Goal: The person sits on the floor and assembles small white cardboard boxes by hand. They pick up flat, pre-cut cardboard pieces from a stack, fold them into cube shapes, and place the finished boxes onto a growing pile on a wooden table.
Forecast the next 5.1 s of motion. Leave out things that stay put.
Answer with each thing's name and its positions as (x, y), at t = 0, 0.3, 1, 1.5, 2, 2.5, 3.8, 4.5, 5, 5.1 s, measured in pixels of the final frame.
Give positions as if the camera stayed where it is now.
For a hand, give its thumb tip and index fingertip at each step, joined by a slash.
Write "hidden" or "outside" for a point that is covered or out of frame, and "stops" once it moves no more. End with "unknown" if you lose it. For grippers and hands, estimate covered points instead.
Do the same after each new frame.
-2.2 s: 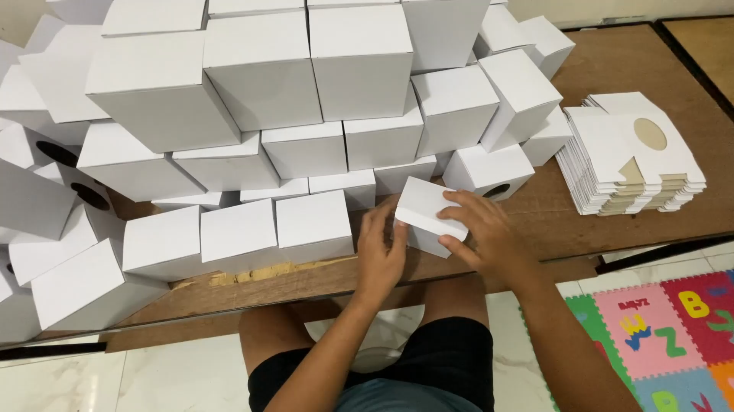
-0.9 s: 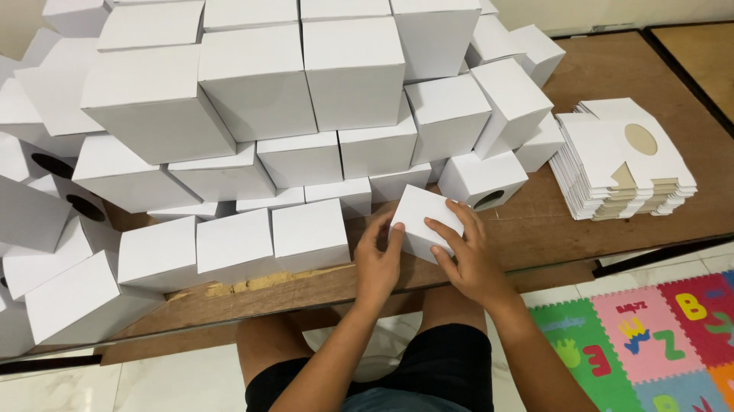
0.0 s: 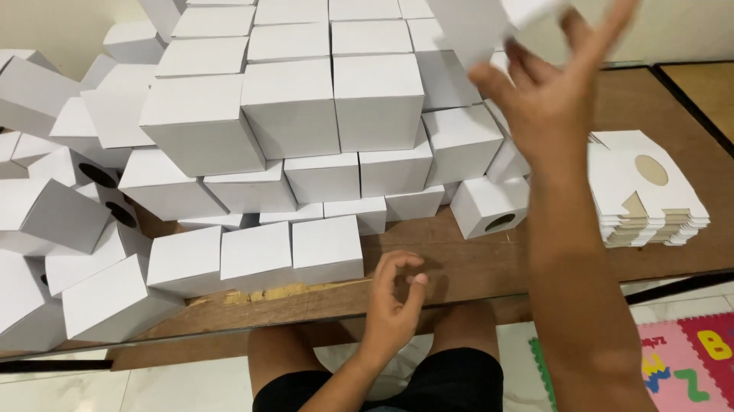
small white cardboard box: (491, 23) outside outside hidden hidden hidden hidden hidden hidden hidden
white cardboard box with oval window: (640, 174) (640, 174) (640, 173) (655, 173) (621, 223) (459, 273) (466, 310) (447, 290) (449, 277) (449, 275)
left hand: (419, 276)/(423, 266) (425, 282)/(428, 277) (474, 266)/(472, 263) (464, 262)/(466, 263) (479, 268)/(472, 241) (438, 271)/(406, 237) (452, 326)/(416, 236) (408, 305)/(423, 282) (391, 283)/(420, 293) (392, 277)/(414, 271)
right hand: (487, 62)/(633, 0) (496, 137)/(551, 79) (585, 202)/(613, 191) (647, 211)/(646, 207) (696, 322)/(665, 326) (544, 330)/(481, 310) (497, 400)/(466, 313) (466, 322)/(492, 274) (468, 294)/(500, 264) (481, 288)/(499, 260)

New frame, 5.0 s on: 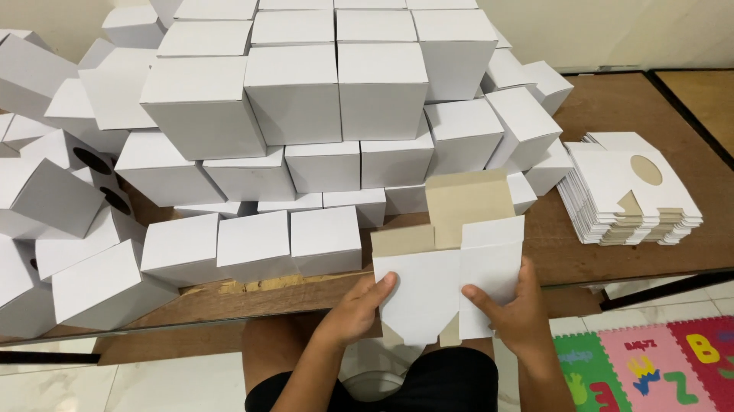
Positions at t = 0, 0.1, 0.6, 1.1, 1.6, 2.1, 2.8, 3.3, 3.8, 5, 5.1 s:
white cardboard box with oval window: (450, 269) (449, 267) (468, 258) (463, 259) (438, 290) (440, 288) (444, 275) (452, 271) (472, 251) (461, 254) (456, 255)
left hand: (391, 274)/(419, 285) (392, 268)/(413, 264) (411, 250)/(435, 263) (433, 334)/(397, 257) (396, 292)/(406, 269) (427, 298)/(426, 259) (429, 263)/(438, 262) (430, 255)/(441, 257) (429, 235)/(433, 249) (421, 246)/(436, 247) (423, 253)/(440, 253)
right hand: (468, 287)/(499, 258) (481, 282)/(499, 255) (488, 335)/(491, 272) (474, 315)/(486, 256) (445, 302)/(450, 280) (440, 296)/(439, 281) (466, 275)/(464, 233) (488, 254)/(482, 218) (467, 316)/(501, 284) (530, 274)/(514, 237) (510, 276)/(493, 242)

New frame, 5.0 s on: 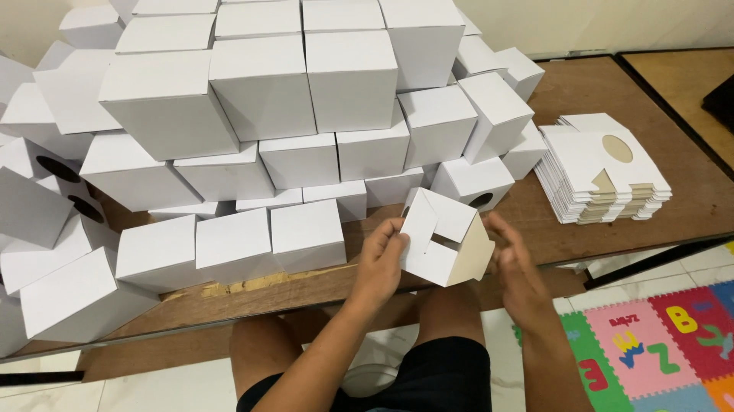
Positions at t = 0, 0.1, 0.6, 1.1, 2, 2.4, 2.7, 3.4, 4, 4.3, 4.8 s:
white cardboard box with oval window: (443, 238) (439, 240) (434, 240) (442, 249) (446, 254) (448, 220) (428, 225) (430, 228) (423, 232) stops
left hand: (404, 234)/(418, 233) (406, 240)/(423, 240) (415, 228)/(421, 251) (419, 238)/(427, 258) (420, 297)/(411, 293) (403, 278)/(388, 229) (427, 264)/(413, 221) (394, 233)/(400, 219) (415, 233)/(399, 206) (410, 240)/(392, 216) (412, 241)/(397, 217)
right hand: (511, 253)/(494, 219) (492, 256)/(475, 225) (460, 248)/(471, 242) (445, 254)/(478, 222) (487, 248)/(465, 222) (423, 253)/(511, 199) (430, 253)/(454, 219) (505, 221)/(502, 201) (430, 246)/(429, 221) (434, 247)/(422, 227) (432, 249)/(421, 231)

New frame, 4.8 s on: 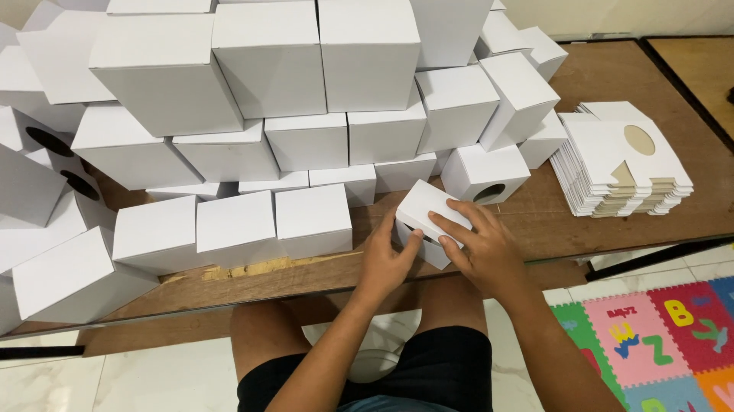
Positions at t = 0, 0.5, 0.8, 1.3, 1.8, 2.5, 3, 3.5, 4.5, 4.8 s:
white cardboard box with oval window: (431, 222) (433, 223) (432, 224) (433, 224) (448, 227) outside outside stops
white cardboard box with oval window: (626, 144) (626, 144) (626, 144) (626, 144) (626, 144) (626, 144) (626, 144) (625, 145) (625, 136) (680, 145)
left hand: (422, 231)/(407, 205) (412, 221)/(406, 202) (407, 214)/(406, 201) (402, 213)/(402, 203) (413, 235)/(404, 207) (390, 238)/(395, 235) (396, 243)/(399, 241) stops
right hand: (442, 239)/(431, 220) (439, 249)/(431, 224) (436, 250)/(427, 225) (433, 270)/(483, 211) (440, 271)/(520, 221) (460, 44)/outside (495, 212)/(497, 195) (571, 179)/(600, 162) (649, 170)/(649, 154) outside/(727, 203)

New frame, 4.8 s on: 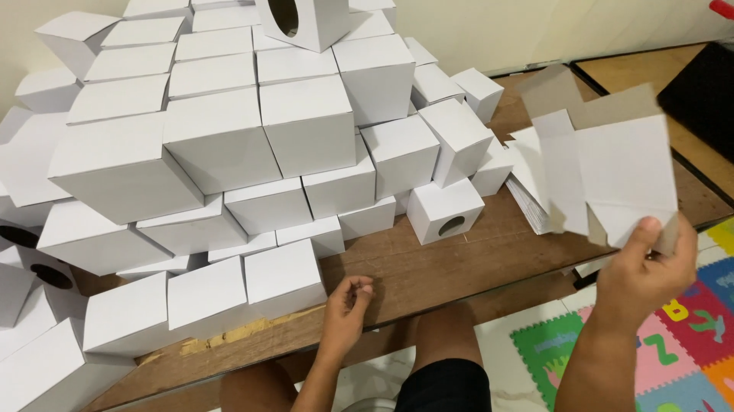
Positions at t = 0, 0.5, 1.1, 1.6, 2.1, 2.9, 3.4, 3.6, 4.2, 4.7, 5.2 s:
white cardboard box with oval window: (602, 166) (375, 271) (390, 332) (392, 334) (380, 299) (422, 293) (401, 312) (397, 310) (406, 312) (397, 308) (400, 287)
left hand: (367, 286)/(373, 285) (391, 298)/(357, 235) (392, 344)/(365, 263) (368, 346)/(369, 268) (323, 319)/(356, 308) (371, 292)/(399, 292) (399, 346)/(380, 299) (351, 311)/(362, 299) (376, 323)/(373, 276) (376, 297)/(382, 273) (374, 276)/(379, 255)
right hand: (658, 218)/(654, 212) (433, 369)/(423, 332) outside/(400, 303) (413, 399)/(397, 286) (400, 305)/(431, 261) (460, 360)/(455, 286) (416, 329)/(408, 275) (413, 320)/(400, 275) (402, 320)/(416, 293) (402, 319)/(401, 279) (441, 246)/(419, 238)

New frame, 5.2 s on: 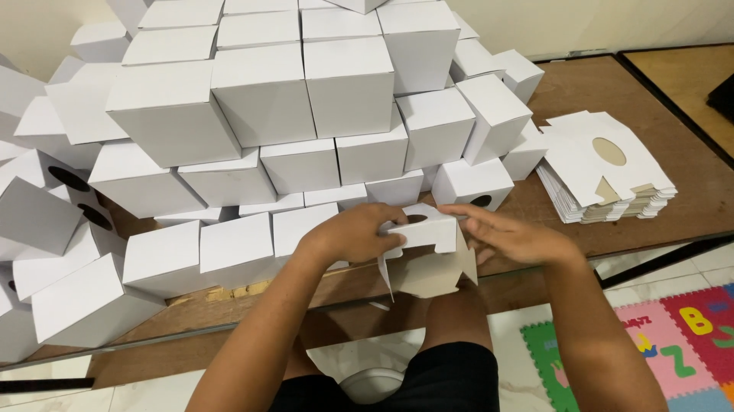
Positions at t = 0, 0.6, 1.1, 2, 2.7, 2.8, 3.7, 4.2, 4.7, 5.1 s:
white cardboard box with oval window: (424, 252) (420, 251) (414, 249) (433, 242) (437, 231) (435, 231) (435, 234) (438, 236) (433, 245) (431, 242)
left hand: (400, 239)/(405, 223) (406, 251)/(410, 241) (416, 299)/(403, 234) (421, 225)/(424, 235) (416, 218)/(409, 241) (415, 218)/(406, 242) (414, 225)/(408, 244) (412, 224)/(409, 245) (425, 241)/(430, 259) (427, 244)/(429, 261)
right hand: (469, 217)/(445, 211) (448, 255)/(440, 218) (431, 250)/(432, 215) (480, 225)/(478, 192) (432, 257)/(459, 240) (430, 259)/(434, 249) (430, 269)/(426, 256) (458, 272)/(472, 236) (467, 258)/(472, 241) (461, 261)/(477, 251)

